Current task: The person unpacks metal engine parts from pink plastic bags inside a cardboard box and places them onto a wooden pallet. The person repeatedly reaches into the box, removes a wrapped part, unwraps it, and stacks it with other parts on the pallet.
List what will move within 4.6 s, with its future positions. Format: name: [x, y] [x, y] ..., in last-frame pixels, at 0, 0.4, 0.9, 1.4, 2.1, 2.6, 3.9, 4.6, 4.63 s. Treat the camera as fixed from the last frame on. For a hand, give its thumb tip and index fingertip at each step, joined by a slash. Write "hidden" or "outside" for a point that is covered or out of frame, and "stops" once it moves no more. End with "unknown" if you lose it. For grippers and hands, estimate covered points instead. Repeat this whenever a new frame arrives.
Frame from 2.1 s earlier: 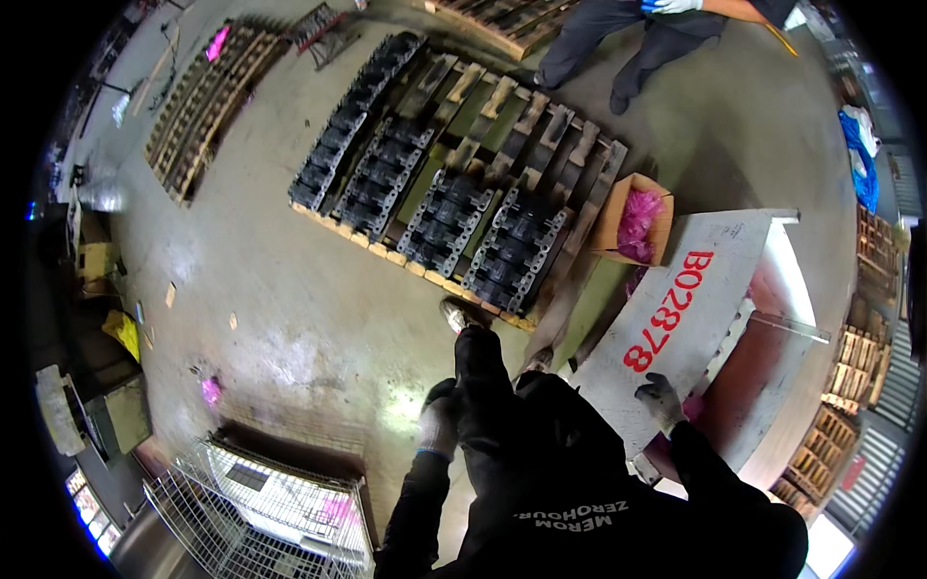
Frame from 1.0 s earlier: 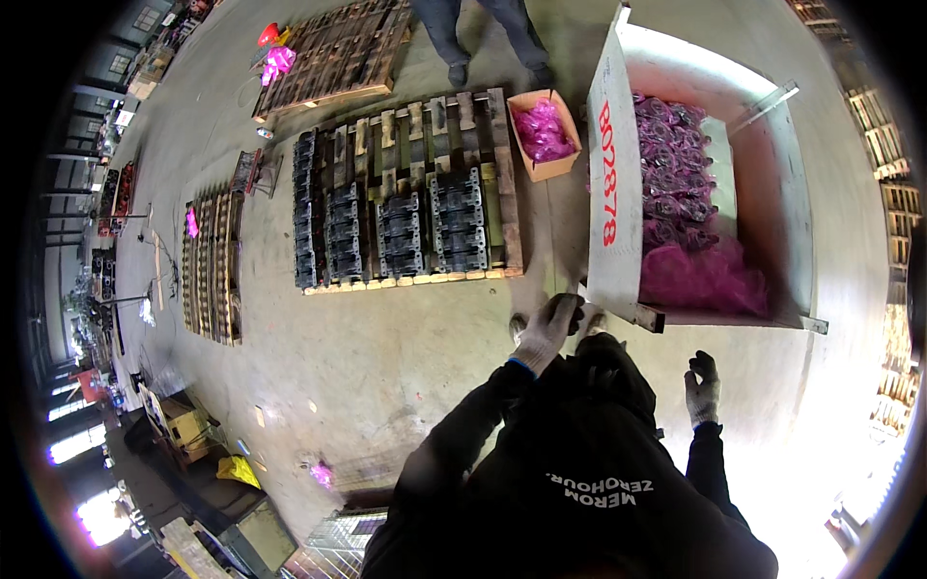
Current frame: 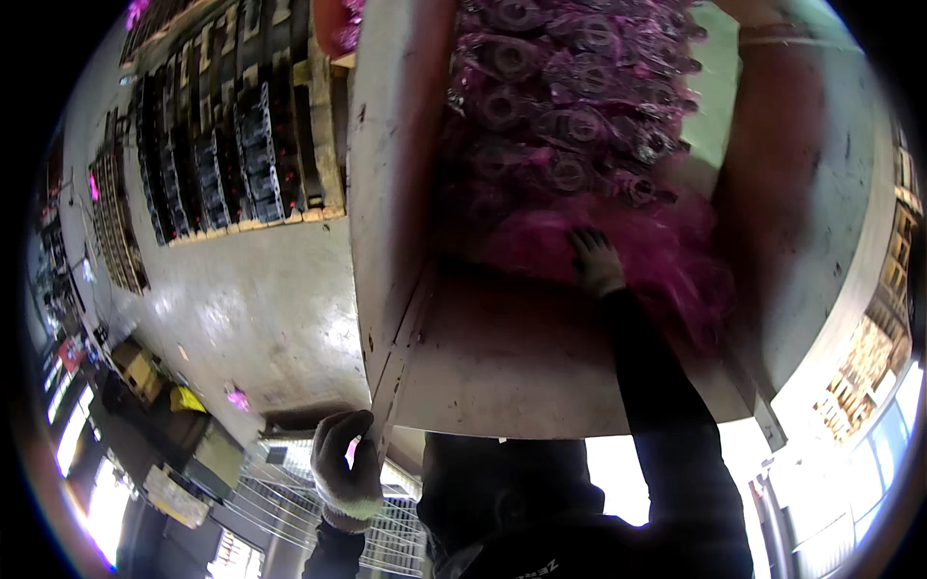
black cast metal housing: [485, 200] [485, 200] [503, 199] [504, 214] [566, 241] [520, 445] outside [427, 490] [412, 497]
pink plastic bag: [485, 200] [485, 200] [503, 199] [504, 214] [558, 224] [513, 435] [323, 578] [376, 521] [370, 508]
pile of empty pink plastic bags: [616, 258] [597, 254] [637, 249] stops
left hand: [361, 441]/[363, 419] [365, 447]/[370, 423] [372, 447]/[377, 422] [376, 453]/[382, 425] [396, 418]/[398, 399] outside/[396, 506] [234, 503]/[235, 496] [230, 493]/[236, 476] [227, 500]/[233, 489]
right hand: [574, 262]/[570, 231] [595, 235]/[592, 216] [519, 212]/[527, 190] [508, 235]/[519, 206] [587, 306]/[593, 301] [555, 499]/[579, 485] outside outside outside

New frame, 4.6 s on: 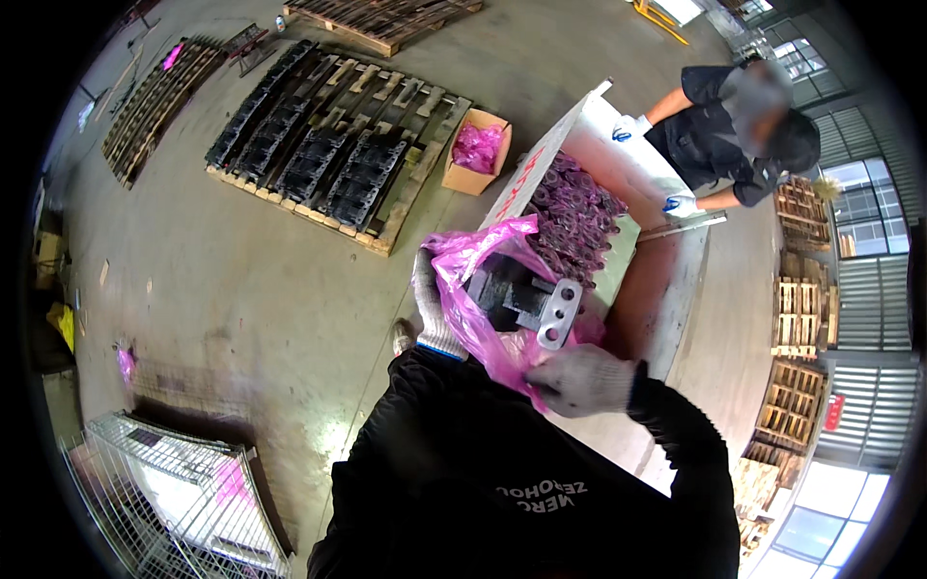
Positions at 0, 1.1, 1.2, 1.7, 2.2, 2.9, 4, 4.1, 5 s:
black cast metal housing: [521, 300] [556, 349] [557, 346] [529, 292] [535, 335] [571, 330] [589, 299] [572, 306] [412, 206]
pink plastic bag: [490, 311] [517, 284] [517, 285] [465, 249] [523, 266] [560, 268] hidden hidden hidden
left hand: [423, 250]/[472, 234] [494, 280]/[526, 269] [494, 287]/[522, 272] [446, 256]/[476, 245] [520, 288]/[526, 252] [514, 233]/[518, 237] [555, 288]/[569, 250] [540, 302]/[543, 273] [386, 268]/[399, 255]
right hand: [544, 383]/[542, 375] [489, 243]/[476, 230] [516, 259]/[503, 251] [596, 344]/[604, 287] [575, 352]/[532, 355] [583, 378]/[570, 373] [600, 353]/[585, 337] [589, 358]/[573, 325] [497, 147]/[477, 149]

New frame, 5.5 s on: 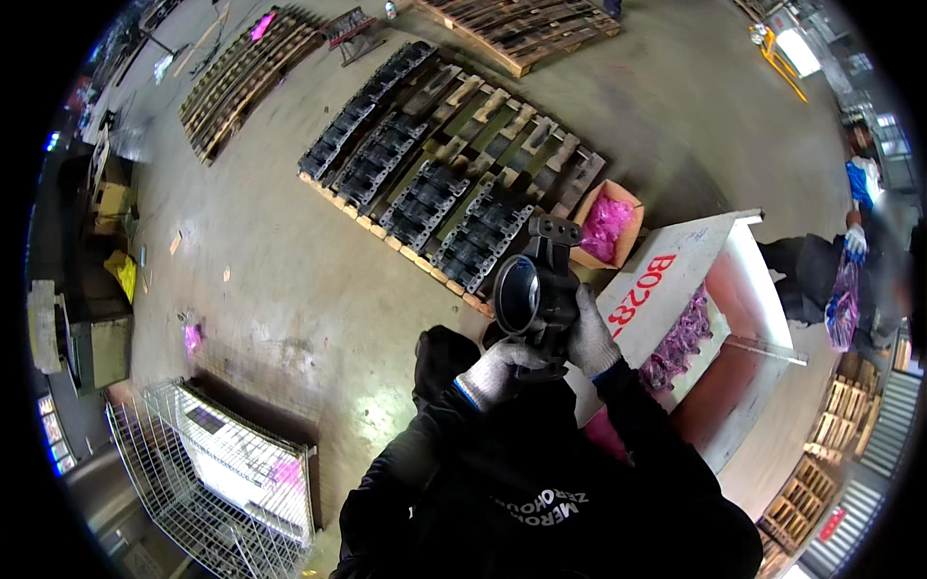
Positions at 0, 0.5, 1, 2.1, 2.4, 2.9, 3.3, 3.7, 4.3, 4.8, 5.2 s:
black cast metal housing: [535, 297] [484, 233] [488, 201] [552, 162] [547, 185] [513, 172] [458, 157] [453, 166] stops
left hand: [539, 360]/[558, 346] [512, 296]/[514, 284] [508, 259]/[458, 232] [500, 259]/[472, 239] [500, 269]/[480, 256] [521, 298]/[506, 297] [505, 297]/[494, 297] [501, 294]/[492, 293] [506, 293]/[497, 293] [506, 290]/[497, 290] [475, 281]/[468, 277]
right hand: [579, 283]/[547, 278] [504, 275]/[501, 266] [501, 255]/[484, 251] [602, 202]/[564, 209] [561, 217]/[559, 221] [528, 195]/[541, 173] [476, 176]/[484, 147] [471, 183]/[476, 154] [470, 186]/[477, 157] [467, 186]/[476, 159] [546, 240]/[561, 227]

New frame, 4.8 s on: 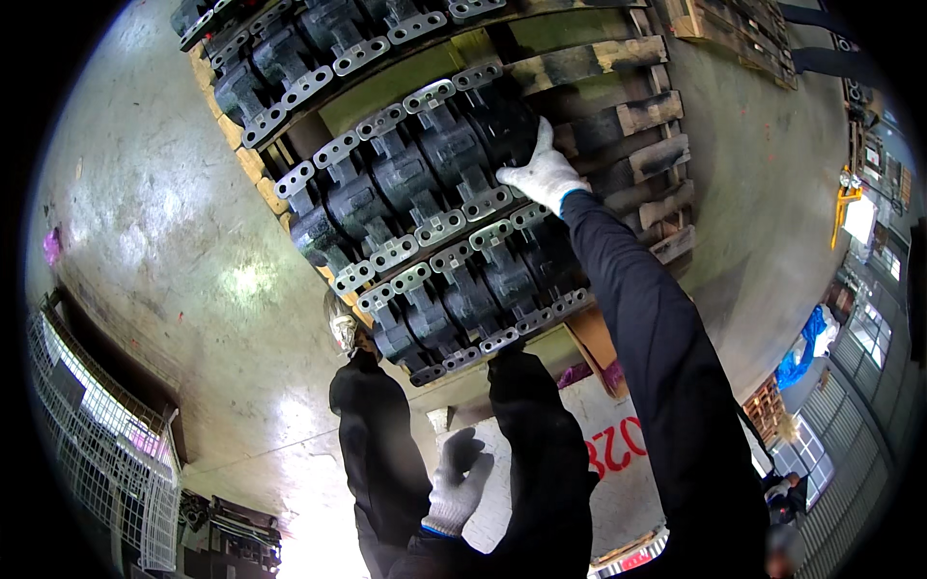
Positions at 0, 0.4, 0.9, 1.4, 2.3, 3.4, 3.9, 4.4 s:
black cast metal housing: hidden hidden hidden hidden outside [545, 470] [549, 482] [550, 566]
pink plastic bag: hidden hidden hidden hidden outside [545, 470] [549, 482] [551, 564]
left hand: [488, 461]/[471, 437] [454, 492]/[442, 460] [351, 532]/[349, 512] outside outside outside outside outside
right hand: [504, 174]/[549, 122] [576, 362]/[603, 339] [513, 535]/[531, 511] [518, 558]/[534, 548] outside/[454, 578] [531, 462]/[537, 454] [531, 476]/[535, 468] [534, 550]/[538, 541]

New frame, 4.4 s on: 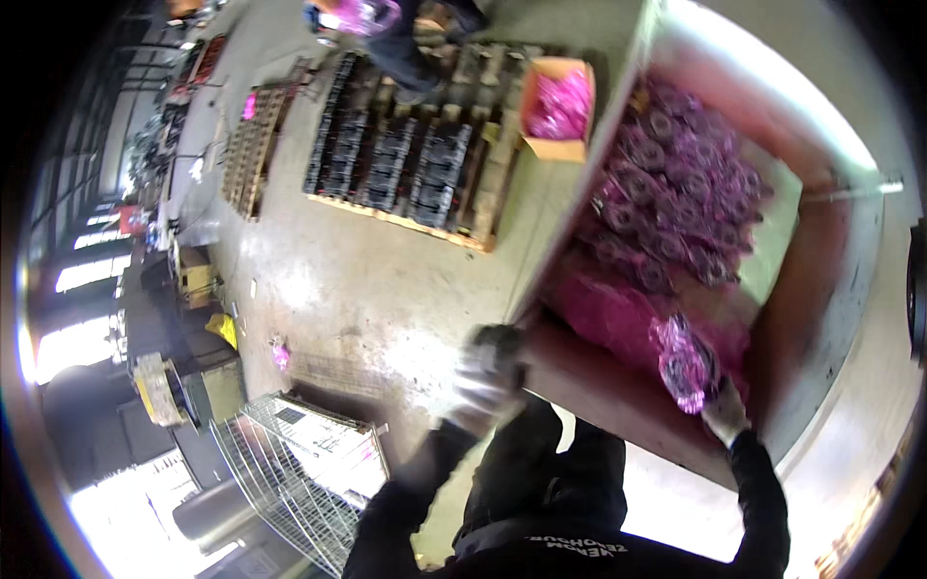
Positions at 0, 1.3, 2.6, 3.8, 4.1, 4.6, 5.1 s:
black cast metal housing: [688, 366] [391, 485] [409, 407] [657, 488] [715, 490] [754, 509] [623, 511]
pink plastic bag: [685, 362] [383, 470] [438, 463] [674, 401] [685, 332] [713, 350] hidden
left hand: [534, 376]/[521, 345] [383, 400]/[418, 375] [373, 359]/[383, 341] [614, 361]/[614, 369] [639, 276]/[641, 274] [658, 380]/[651, 366] [570, 344]/[608, 338]
right hand: [704, 392]/[711, 379] [435, 502]/[449, 493] [629, 429]/[633, 398] [644, 484]/[638, 456] [662, 503]/[655, 476] [695, 532]/[687, 506] [651, 515]/[624, 478]

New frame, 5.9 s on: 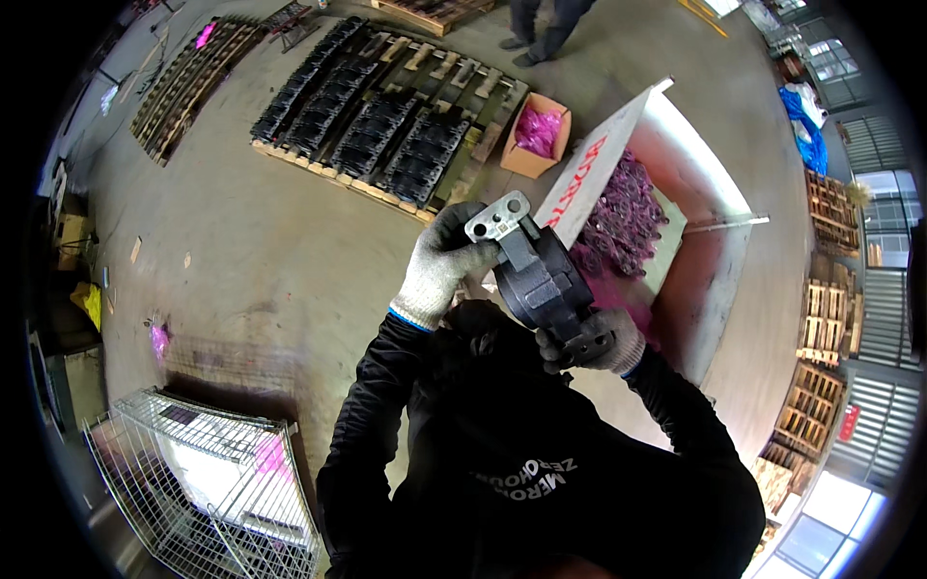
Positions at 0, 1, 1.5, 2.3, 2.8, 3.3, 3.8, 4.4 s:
black cast metal housing: [540, 279] [445, 151] [392, 103] [451, 158] [447, 158] [447, 116] [418, 82] [407, 95]
left hand: [494, 251]/[489, 212] [418, 188]/[435, 151] [384, 132]/[401, 128] [465, 152]/[464, 164] [449, 161]/[420, 166] [455, 115]/[432, 128] [433, 161]/[431, 160] [423, 156]/[429, 150]
right hand: [590, 322]/[542, 319] [494, 150]/[474, 143] [432, 54]/[432, 76] [464, 183]/[460, 185] [449, 182]/[445, 182] [452, 124]/[449, 132] [421, 93]/[428, 82] [414, 104]/[418, 90]

